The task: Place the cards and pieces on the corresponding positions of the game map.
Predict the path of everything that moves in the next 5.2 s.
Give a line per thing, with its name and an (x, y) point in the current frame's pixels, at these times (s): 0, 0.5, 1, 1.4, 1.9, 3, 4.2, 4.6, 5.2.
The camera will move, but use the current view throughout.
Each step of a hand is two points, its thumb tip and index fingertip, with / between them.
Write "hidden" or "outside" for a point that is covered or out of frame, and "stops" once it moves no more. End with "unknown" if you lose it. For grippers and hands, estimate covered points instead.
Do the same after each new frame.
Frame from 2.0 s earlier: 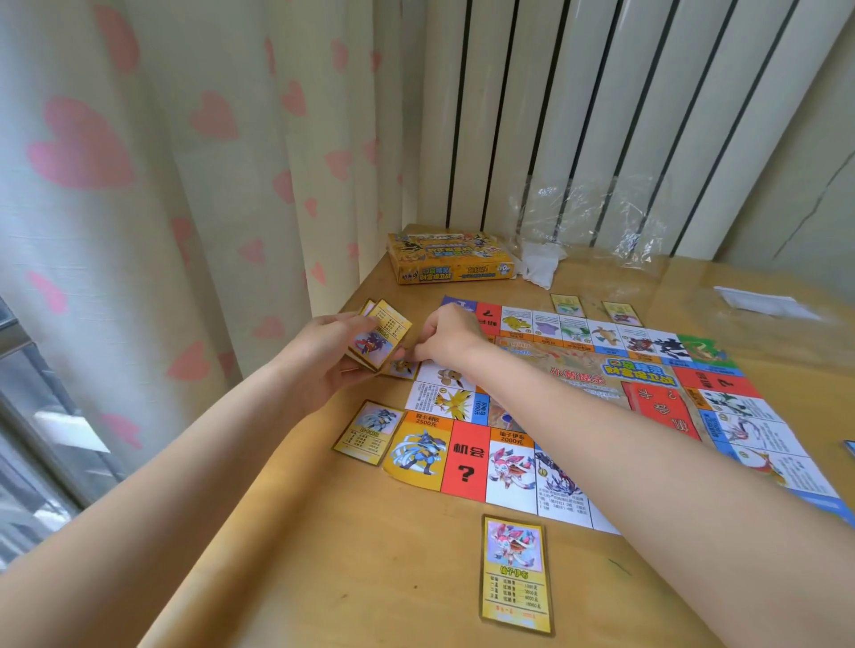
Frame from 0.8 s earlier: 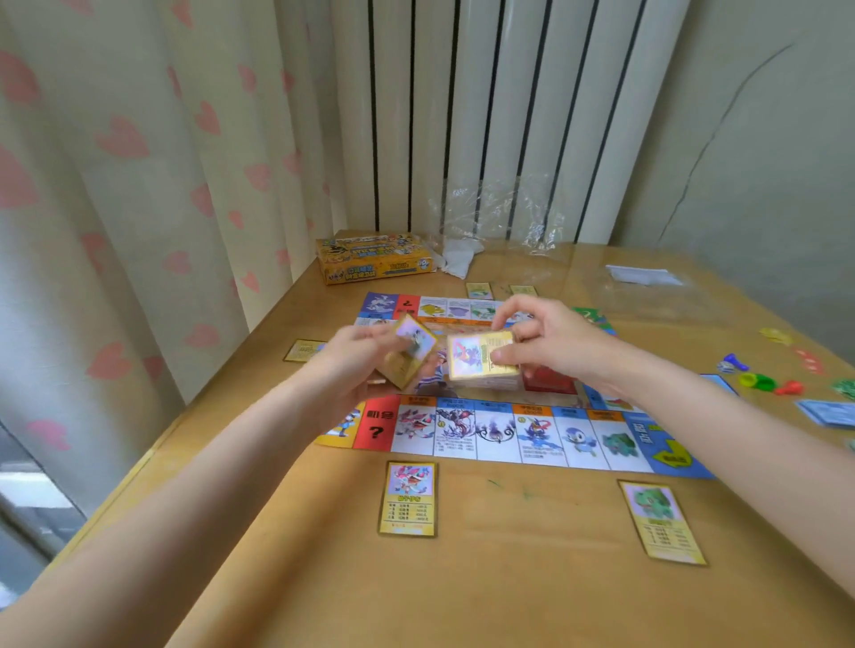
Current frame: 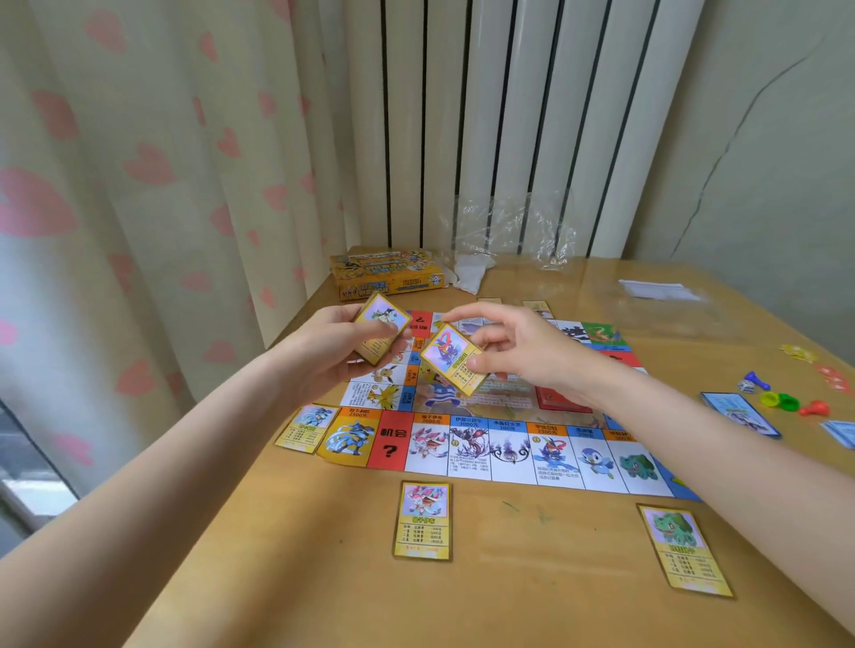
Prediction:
stack of yellow cards: (379, 329) (412, 345) (349, 289) (411, 342) (521, 422) (544, 382) (585, 341) (587, 347) (571, 335)
yellow card with blue and red Greninja: (456, 358) (460, 361) (461, 318) (492, 388) (572, 476) (573, 522) stops
yellow card with green and black creature: (379, 329) (412, 345) (349, 289) (411, 342) (523, 423) (556, 385) (675, 378) stops
left hand: (401, 332)/(405, 322) (437, 358)/(439, 339) (356, 287)/(363, 279) (420, 340)/(434, 338) (542, 441)/(546, 429) (549, 382)/(566, 371) (592, 338)/(596, 335) (595, 343)/(602, 344) (581, 336)/(599, 332)
right hand: (466, 365)/(440, 322) (470, 362)/(438, 322) (467, 328)/(459, 289) (493, 387)/(480, 360) (576, 466)/(592, 439) (573, 380)/(586, 391) (661, 369)/(658, 362) (652, 323)/(647, 336) (597, 327)/(604, 326)

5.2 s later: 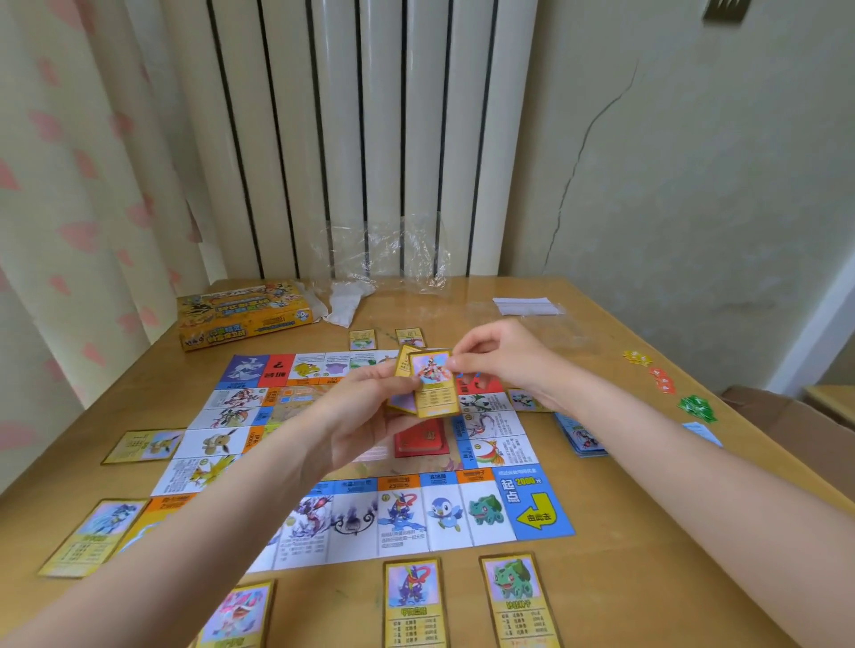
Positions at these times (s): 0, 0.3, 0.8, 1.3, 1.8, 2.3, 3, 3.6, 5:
stack of yellow cards: (413, 379) (355, 392) (146, 359) (133, 375) (130, 367) (237, 316) (275, 333) (273, 337) hidden
yellow card with red and white creature: (434, 383) (385, 404) (245, 388) (184, 401) stops
yellow card with purple Ditto: hidden hidden (143, 359) (129, 375) (129, 367) (301, 299) (338, 342) (336, 339) (346, 340)
yellow Psyduck card: hidden hidden hidden hidden hidden (230, 315) (273, 331) (270, 335) (316, 326)
left hand: (422, 380)/(441, 373) (377, 397)/(387, 385) (160, 360)/(164, 348) (126, 359)/(162, 365) (129, 357)/(149, 357) (244, 324)/(256, 311) (282, 337)/(292, 329) (280, 339)/(292, 333) (274, 349)/(294, 343)
right hand: (441, 367)/(447, 365) (384, 384)/(383, 370) (252, 383)/(258, 372) (179, 393)/(200, 389) (178, 328)/(187, 352) (316, 300)/(319, 291) (347, 334)/(343, 327) (344, 343)/(335, 338) (317, 324)/(319, 307)

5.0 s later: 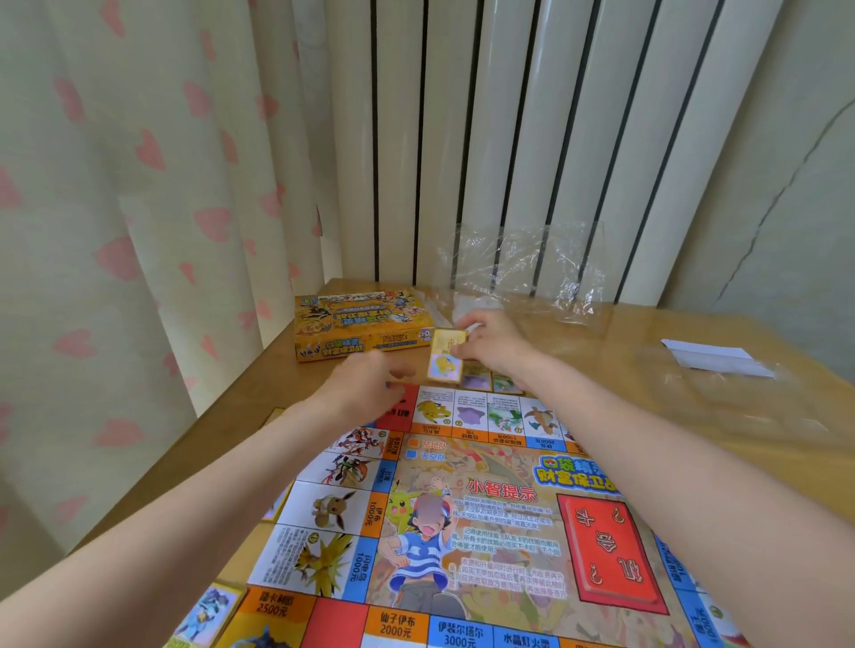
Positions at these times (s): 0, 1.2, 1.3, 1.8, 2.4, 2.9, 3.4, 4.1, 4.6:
yellow Psyduck card: (446, 355) (437, 372) stops
stack of blue cards: hidden outside outside outside outside outside outside (729, 494) (582, 484)
blue card with red Yveltal: hidden hidden hidden hidden hidden hidden outside (741, 472) (625, 468)
left hand: (397, 381)/(419, 374) (737, 539)/(769, 511) (779, 568)/(811, 544) (813, 572)/(838, 559) (816, 555)/(840, 552) outside outside (737, 473)/(778, 484) (606, 445)/(624, 463)
right hand: (447, 352)/(448, 329) outside outside outside/(854, 562) outside outside outside (741, 470)/(771, 441) (625, 468)/(624, 421)

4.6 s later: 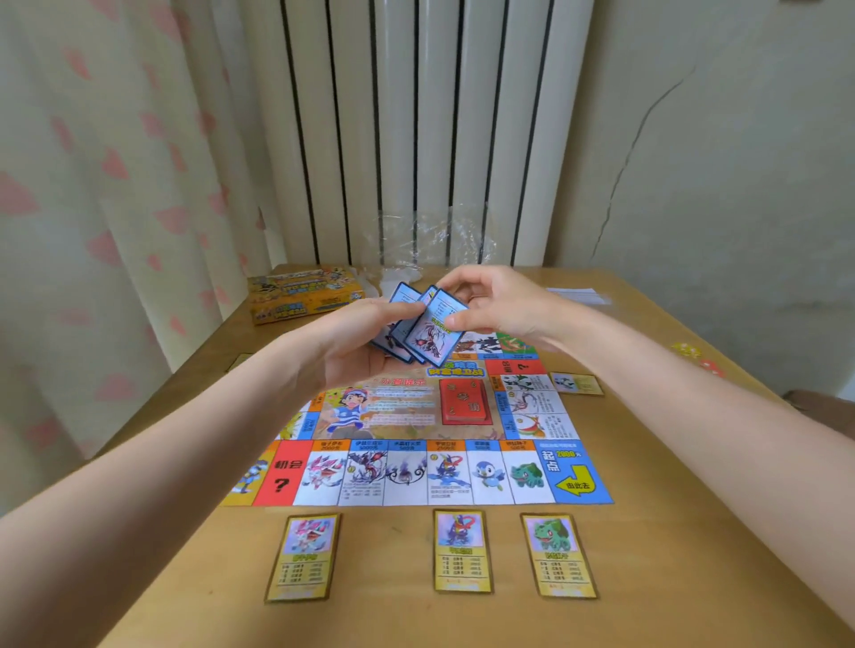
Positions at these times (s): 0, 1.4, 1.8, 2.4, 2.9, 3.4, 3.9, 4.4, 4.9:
stack of blue cards: (402, 325) (481, 354) (478, 357) (474, 357) (486, 371) (483, 382) (352, 367) (284, 368) (262, 388)
blue card with red Yveltal: (437, 326) (592, 403) (590, 406) (588, 403) (595, 409) (616, 420) (396, 344) (299, 430) (311, 417)
blue card with yellow Zapdos: hidden (490, 355) (487, 358) (482, 360) (494, 374) (493, 382) (363, 368) (304, 367) (279, 383)
left hand: (424, 313)/(435, 322) (492, 364)/(496, 358) (487, 367)/(491, 357) (485, 368)/(488, 360) (495, 382)/(493, 370) (490, 388)/(487, 377) (366, 376)/(368, 367) (307, 375)/(314, 374) (284, 387)/(284, 382)
right hand: (440, 328)/(431, 299) (586, 401)/(592, 391) (584, 392)/(594, 384) (587, 384)/(570, 377) (592, 419)/(581, 405) (603, 417)/(603, 400) (401, 339)/(388, 318) (319, 392)/(320, 378) (325, 406)/(315, 386)

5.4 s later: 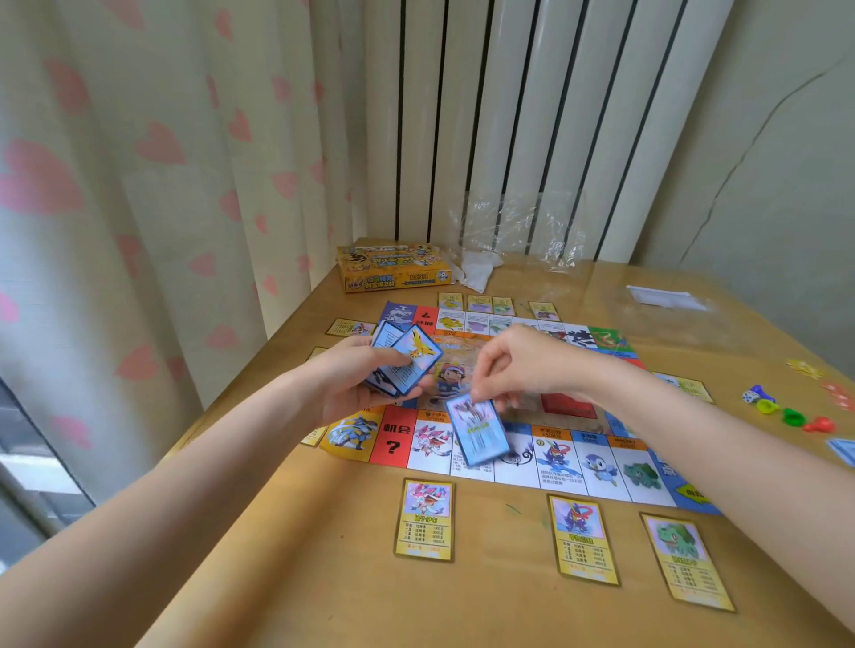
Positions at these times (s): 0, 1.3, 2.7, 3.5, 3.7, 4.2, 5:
stack of blue cards: (397, 359) (400, 388) (314, 348) (492, 309) (503, 298) (510, 304) (525, 303)
blue card with red Yveltal: (477, 428) (482, 515) stops
blue card with yellow Zapdos: (409, 359) (451, 357) hidden (320, 378) stops
blue card with black creature: hidden (400, 388) (313, 348) (561, 287) (574, 302) (573, 312) (574, 313)
blue card with pink serpent: hidden hidden hidden (499, 308) (509, 295) (515, 300) (554, 302)
left hand: (413, 367)/(420, 360) (423, 379)/(436, 382) (314, 334)/(345, 339) (501, 302)/(508, 310) (514, 288)/(512, 296) (516, 287)/(523, 303) (545, 305)/(556, 296)
right hand: (473, 405)/(481, 403) (450, 360)/(457, 348) (364, 324)/(363, 341) (571, 287)/(573, 277) (583, 296)/(584, 295) (580, 305)/(586, 303) (557, 302)/(564, 294)

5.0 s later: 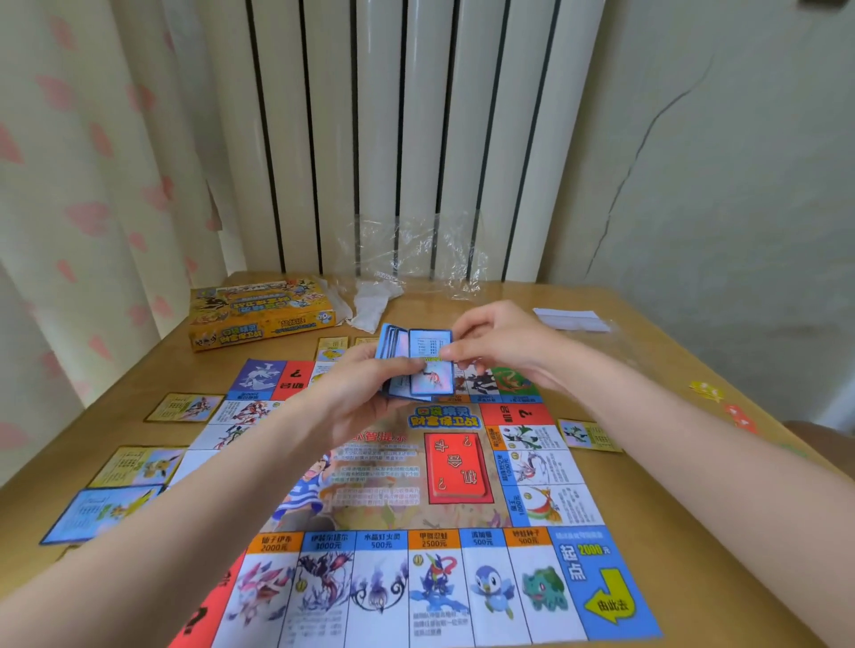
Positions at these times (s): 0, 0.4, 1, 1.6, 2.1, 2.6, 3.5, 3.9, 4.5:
stack of blue cards: (399, 362) (474, 399) (501, 430) (496, 435) (252, 360) (175, 355) (283, 410) (372, 446) (352, 480)
blue card with pink serpent: (430, 362) (509, 420) (606, 469) (633, 495) hidden hidden hidden hidden hidden
blue card with pale creature: hidden hidden (517, 442) (547, 457) (345, 352) (221, 371) (194, 395) stops
blue card with colorful bird: hidden hidden hidden hidden (257, 363) (182, 357) (329, 402) (431, 491) (432, 493)
left hand: (424, 363)/(436, 351) (501, 408)/(502, 398) (528, 428)/(534, 428) (522, 437)/(528, 431) (266, 353)/(272, 350) (192, 350)/(189, 344) (316, 410)/(321, 404) (402, 453)/(392, 445) (386, 484)/(388, 479)
right hand: (439, 356)/(447, 345) (523, 410)/(529, 390) (612, 466)/(629, 454) (535, 436)/(555, 436) (359, 346)/(368, 349) (219, 358)/(244, 358) (349, 395)/(358, 383) (419, 503)/(415, 470) (428, 471)/(429, 476)

